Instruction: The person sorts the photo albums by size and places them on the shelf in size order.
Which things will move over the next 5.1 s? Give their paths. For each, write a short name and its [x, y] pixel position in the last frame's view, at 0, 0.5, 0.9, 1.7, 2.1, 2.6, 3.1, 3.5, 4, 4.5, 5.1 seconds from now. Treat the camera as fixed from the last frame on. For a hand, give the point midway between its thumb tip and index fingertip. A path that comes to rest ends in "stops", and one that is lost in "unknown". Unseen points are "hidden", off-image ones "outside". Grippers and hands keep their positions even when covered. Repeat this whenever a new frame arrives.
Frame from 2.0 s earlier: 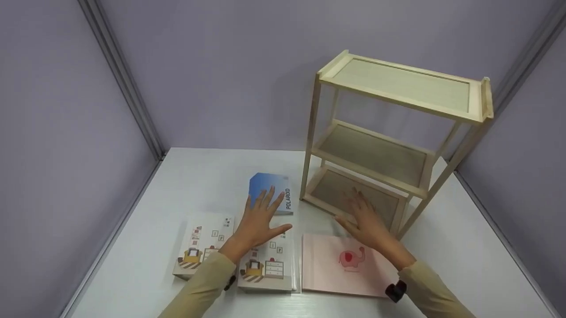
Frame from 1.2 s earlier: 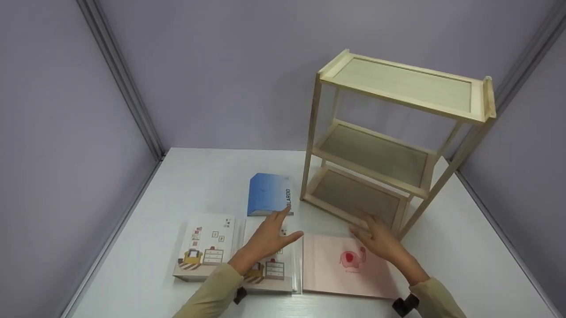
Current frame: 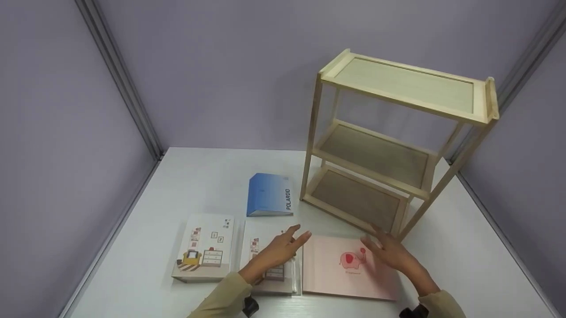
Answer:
pink elephant photo album: [348, 266] [348, 266] [348, 266] [348, 266] [348, 267] [349, 266] [348, 264] [347, 260] [346, 258] [343, 252] [341, 244]
left hand: [305, 227] [306, 229] [308, 231] [310, 236] [311, 239] [311, 239] [312, 242] [310, 245] [307, 245] [303, 245] [301, 239]
right hand: [366, 228] [372, 231] [376, 234] [382, 242] [382, 247] [380, 250] [378, 251] [379, 248] [376, 248] [374, 241] [371, 239]

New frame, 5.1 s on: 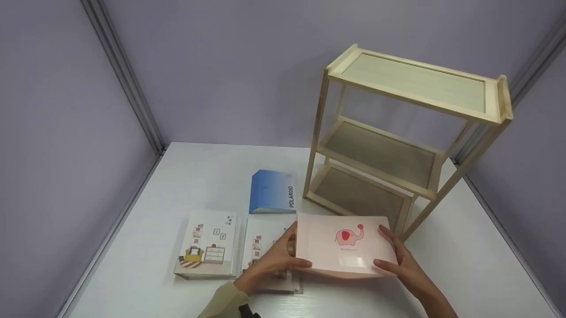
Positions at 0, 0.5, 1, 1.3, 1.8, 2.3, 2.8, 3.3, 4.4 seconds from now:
pink elephant photo album: [345, 244] [345, 237] [346, 232] [347, 229] [349, 226] [350, 222] [350, 217] [351, 211] [351, 196]
left hand: [304, 238] [304, 231] [303, 228] [303, 226] [303, 223] [301, 219] [300, 214] [300, 208] [297, 196]
right hand: [375, 239] [378, 236] [380, 236] [383, 235] [388, 232] [386, 231] [385, 228] [387, 225] [392, 211]

